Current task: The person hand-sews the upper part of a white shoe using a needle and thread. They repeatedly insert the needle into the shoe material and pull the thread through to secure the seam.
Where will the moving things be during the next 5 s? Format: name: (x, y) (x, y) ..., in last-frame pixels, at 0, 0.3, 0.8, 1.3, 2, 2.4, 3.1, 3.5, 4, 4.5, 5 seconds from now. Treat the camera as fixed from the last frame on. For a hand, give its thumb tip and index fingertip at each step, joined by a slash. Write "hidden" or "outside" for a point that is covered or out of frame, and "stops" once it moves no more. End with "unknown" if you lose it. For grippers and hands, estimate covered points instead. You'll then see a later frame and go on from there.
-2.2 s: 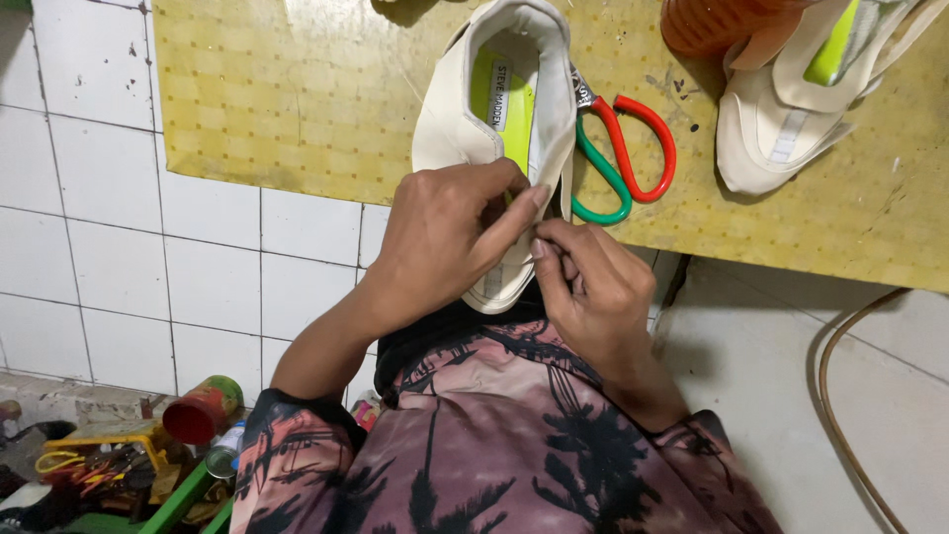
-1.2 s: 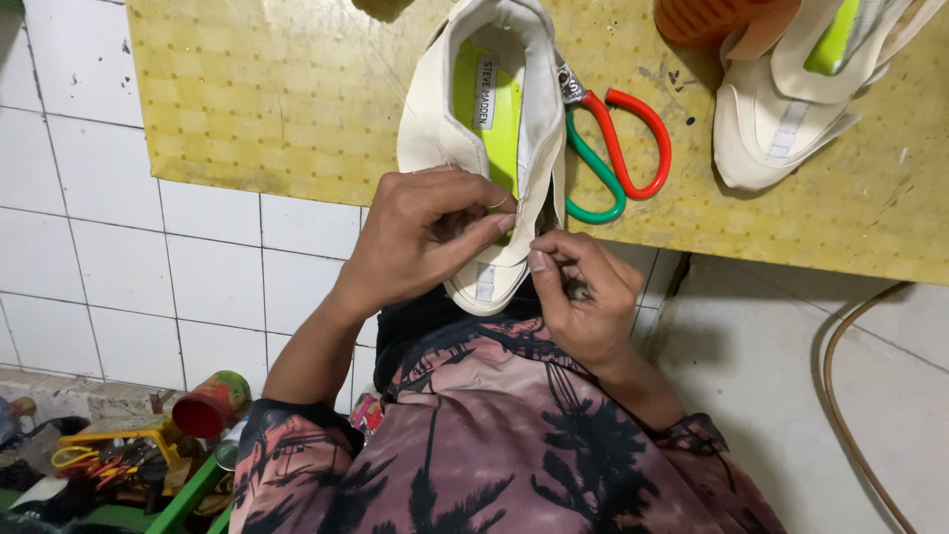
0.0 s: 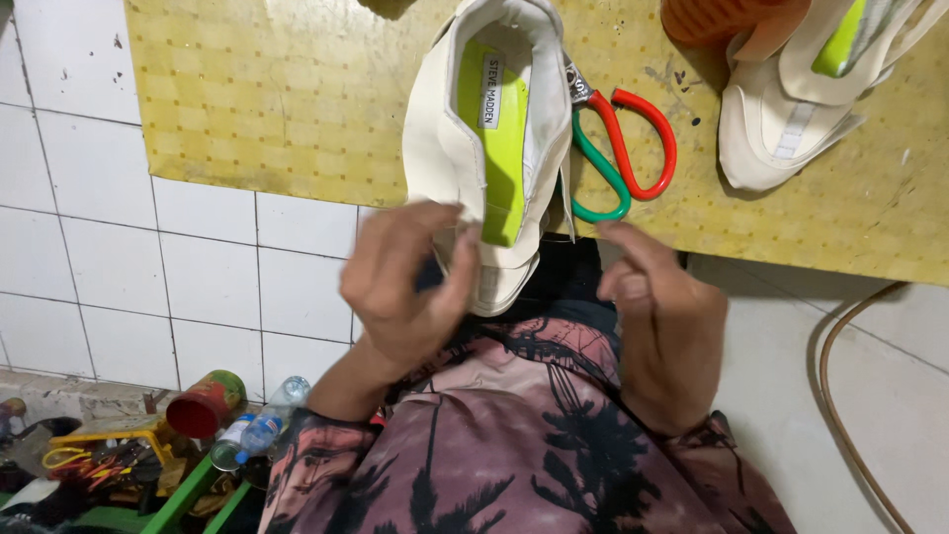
white shoe with lime insole: (489, 148) (488, 146) (485, 144) (484, 146) (485, 146) (485, 147) (482, 150) (472, 148) (475, 153) (471, 156) (483, 154)
sewing needle with wooden handle: (566, 280) (565, 281) (557, 266) (556, 265) (571, 273) (573, 272) hidden hidden (567, 250) (546, 238) (568, 257)
left hand: (476, 229)/(468, 218) (521, 234)/(517, 231) (514, 222)/(513, 224) (512, 222)/(509, 221) (518, 222)/(515, 225) (517, 222)/(518, 230) (509, 229)/(509, 241) (504, 224)/(501, 247) (508, 235)/(510, 228) (481, 263)/(488, 271) (501, 236)/(515, 229)
right hand: (642, 263)/(606, 218) (552, 270)/(536, 233) (542, 243)/(531, 217) (541, 245)/(528, 218) (552, 243)/(531, 218) (567, 241)/(530, 220) (543, 241)/(504, 203) (525, 219)/(512, 214) (535, 230)/(531, 204) (542, 231)/(528, 226) (539, 229)/(532, 227)

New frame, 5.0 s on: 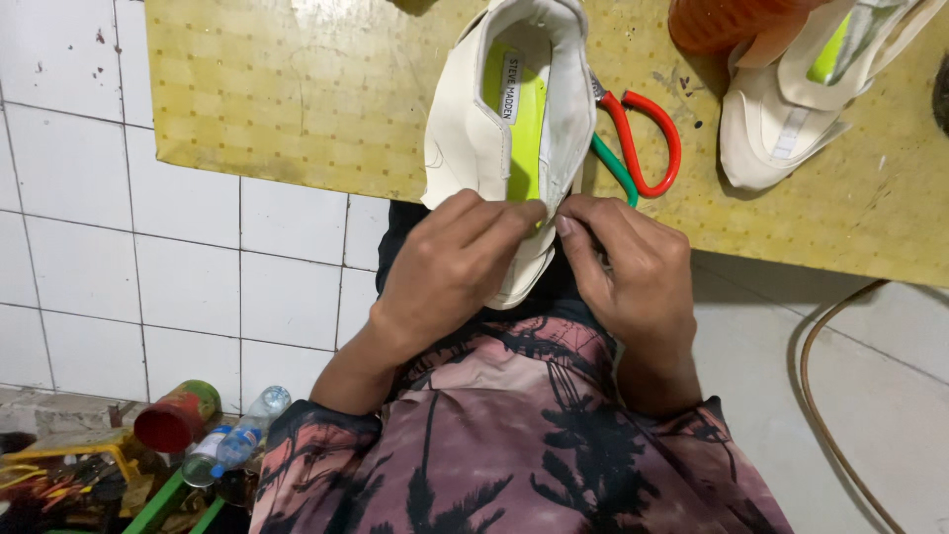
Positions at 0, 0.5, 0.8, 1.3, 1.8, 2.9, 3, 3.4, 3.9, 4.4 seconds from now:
white shoe with lime insole: (512, 141) (517, 141) (519, 141) (522, 141) (540, 137) (533, 136) (533, 137) (532, 137) (533, 138) (521, 141)
sewing needle with wooden handle: (590, 243) (608, 268) (608, 284) hidden hidden (595, 278) (597, 281) (601, 271) hidden hidden
thin white thread: hidden (565, 230) (561, 222) (553, 211) (548, 209) (550, 211) (549, 212) (547, 205) (532, 191) (532, 196)
left hand: (529, 220)/(542, 214) (539, 209)/(547, 195) (544, 199)/(543, 191) (534, 208)/(524, 213) (505, 182)/(512, 223) (544, 205)/(541, 203) (544, 210)/(543, 203) (544, 205)/(551, 210) (519, 193)/(505, 200) (549, 216)/(546, 209)
right hand: (562, 216)/(555, 214) (606, 248)/(599, 261) (561, 285)/(569, 234) (563, 269)/(577, 208) (589, 226)/(596, 204) (569, 245)/(554, 236) (570, 245)/(556, 236) (573, 233)/(554, 223) (675, 236)/(673, 190) (574, 269)/(570, 228)

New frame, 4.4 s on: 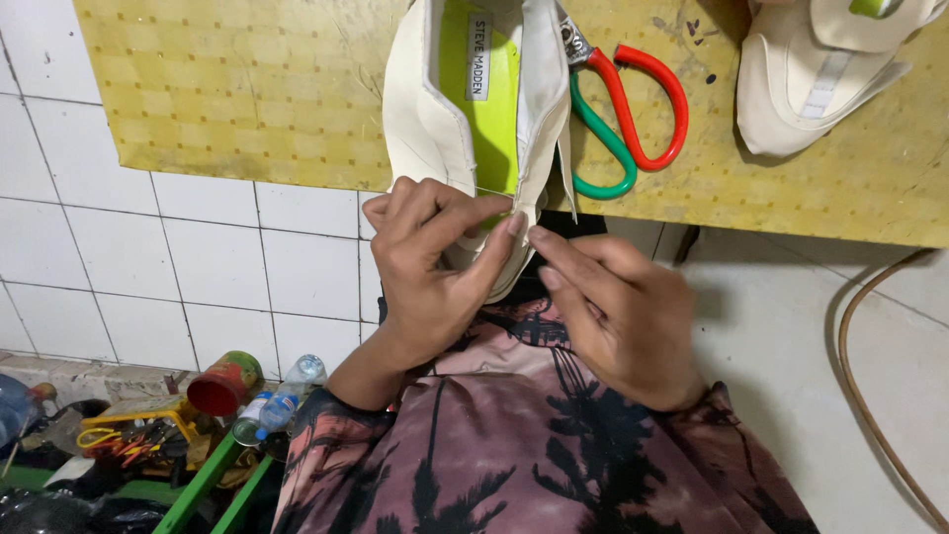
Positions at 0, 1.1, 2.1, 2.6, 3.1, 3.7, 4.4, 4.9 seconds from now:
sewing needle with wooden handle: hidden (561, 256) hidden hidden hidden (582, 234) (565, 250) (557, 237)
thin white thread: (495, 193) (492, 189) (492, 195) (481, 198) (480, 199) hidden hidden (506, 218)
left hand: (517, 213)/(512, 206) (513, 205)/(510, 209) (513, 207)/(516, 214) (506, 205)/(507, 221) (504, 204)/(504, 223) (507, 208)/(500, 186) (510, 214)/(509, 202) (486, 219)/(498, 214)
right hand: (551, 268)/(541, 225) (542, 230)/(528, 203) (556, 220)/(534, 203) (534, 200)/(514, 200) (525, 194)/(513, 196) (540, 213)/(569, 195) (542, 213)/(538, 216) (536, 215)/(537, 212)

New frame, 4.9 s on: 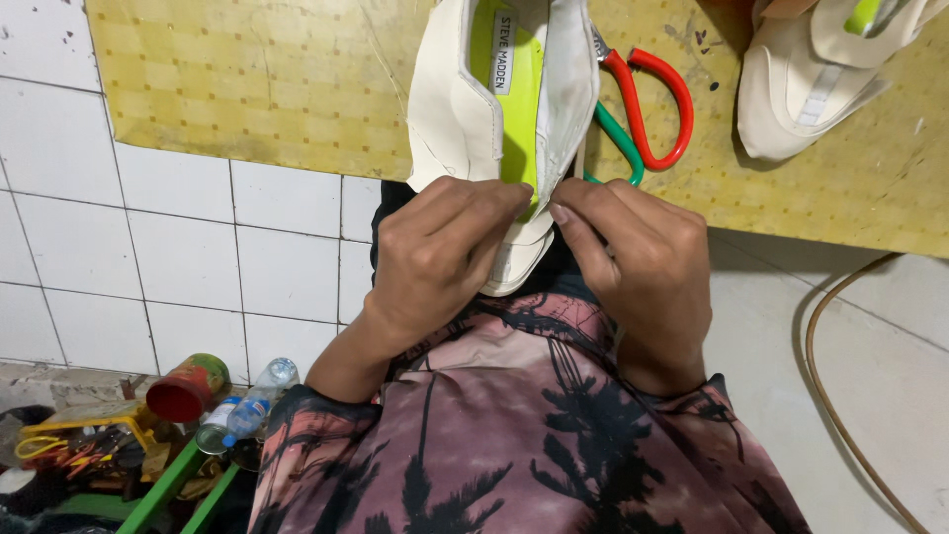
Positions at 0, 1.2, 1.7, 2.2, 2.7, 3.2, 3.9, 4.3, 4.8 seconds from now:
sewing needle with wooden handle: (578, 223) (584, 226) (576, 206) (621, 259) hidden hidden (576, 252) (577, 261) (577, 272)
thin white thread: (534, 200) hidden (552, 196) (565, 215) (567, 201) (530, 199) (550, 209) (597, 213) (549, 204)
left hand: (514, 201)/(526, 197) (534, 196)/(538, 190) (530, 200)/(539, 182) (554, 167)/(531, 188) (547, 167)/(528, 192) (495, 216)/(484, 254) (541, 184)/(534, 186) (554, 165)/(501, 208) (533, 197)/(533, 191)
right hand: (558, 201)/(559, 198) (565, 201)/(563, 203) (584, 203)/(581, 211) (581, 244)/(573, 243) (539, 259)/(559, 214) (716, 204)/(736, 168) (546, 225)/(548, 216) (559, 227)/(545, 218) (551, 232)/(543, 223)

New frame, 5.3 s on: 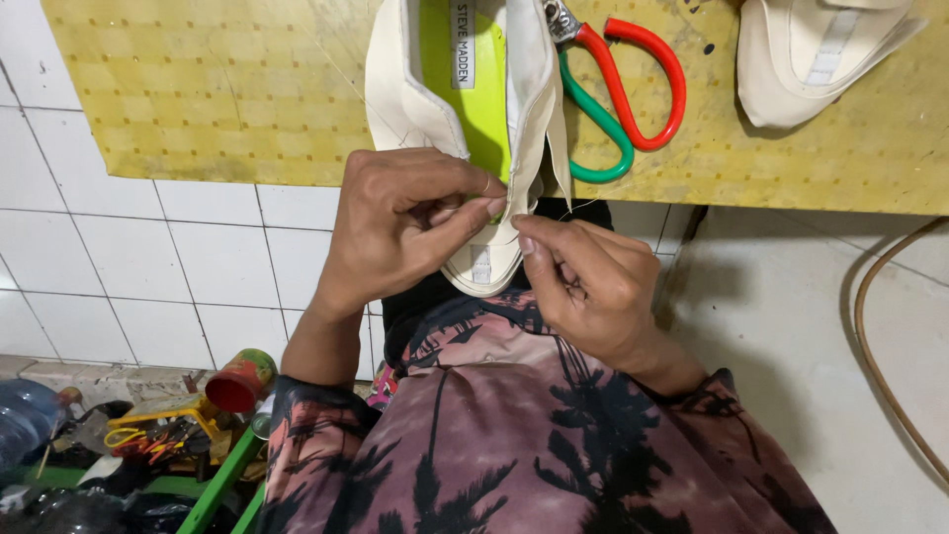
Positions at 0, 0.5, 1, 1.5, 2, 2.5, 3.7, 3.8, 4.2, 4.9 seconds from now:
white shoe with lime insole: (469, 122) (467, 120) (469, 120) (467, 123) (452, 129) (416, 143) (428, 147) (429, 147) (427, 148) (435, 145)
sewing needle with wooden handle: (560, 270) (605, 214) (579, 234) (554, 254) (505, 253) (455, 259) hidden hidden hidden (510, 262)
thin white thread: (504, 196) (481, 193) (489, 193) (485, 192) (447, 202) hidden (442, 223) (443, 222) (447, 222) (470, 220)
left hand: (508, 197)/(504, 203) (453, 194)/(461, 208) (511, 211)/(506, 204) (502, 205)/(499, 206) (468, 220)/(462, 221) (427, 229)/(414, 216) (439, 226)/(442, 231) (440, 226)/(444, 231) (442, 226)/(446, 229) (454, 226)/(461, 234)
right hand: (528, 231)/(518, 224) (615, 200)/(632, 154) (559, 254)/(546, 221) (541, 226)/(529, 203) (508, 239)/(499, 218) (459, 242)/(442, 231) (488, 233)/(453, 234) (485, 233)/(455, 233) (484, 235)/(455, 237) (518, 236)/(478, 234)

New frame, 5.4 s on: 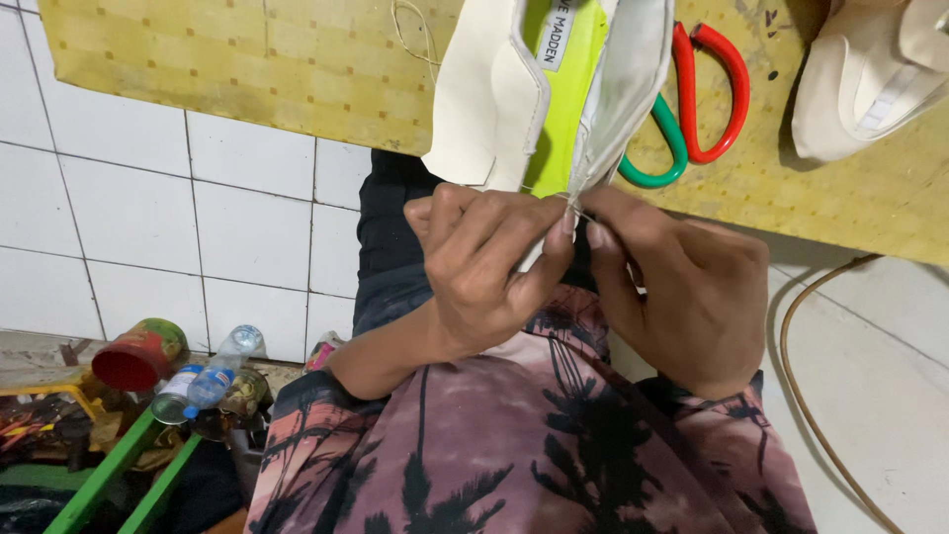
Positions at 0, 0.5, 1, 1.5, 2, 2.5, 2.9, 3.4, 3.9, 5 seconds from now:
white shoe with lime insole: (543, 116) (550, 113) (550, 113) (556, 108) (555, 111) (562, 109) (563, 108) (570, 112) (594, 117) (569, 108)
sewing needle with wooden handle: (593, 223) (603, 227) (614, 231) (613, 222) (623, 249) (605, 214) (642, 248) hidden hidden (600, 274)
thin white thread: (564, 199) (484, 147) (485, 151) (522, 171) (556, 190) (589, 209) (606, 214) (599, 203) (610, 209) (584, 216)
left hand: (562, 209)/(564, 215) (565, 203)/(566, 212) (573, 210)/(571, 211) (565, 233)/(549, 234) (579, 197)/(579, 199) (581, 194)/(576, 198) (563, 187)/(580, 174) (541, 187)/(555, 199) (512, 210)/(519, 263) (610, 184)/(556, 208)
right hand: (607, 223)/(588, 198) (597, 201)/(575, 197) (594, 196)/(584, 201) (611, 208)/(604, 214) (603, 213)/(597, 213) (619, 216)/(613, 221) (656, 251)/(643, 260) (602, 252)/(603, 216) (697, 209)/(696, 191) (593, 239)/(583, 230)

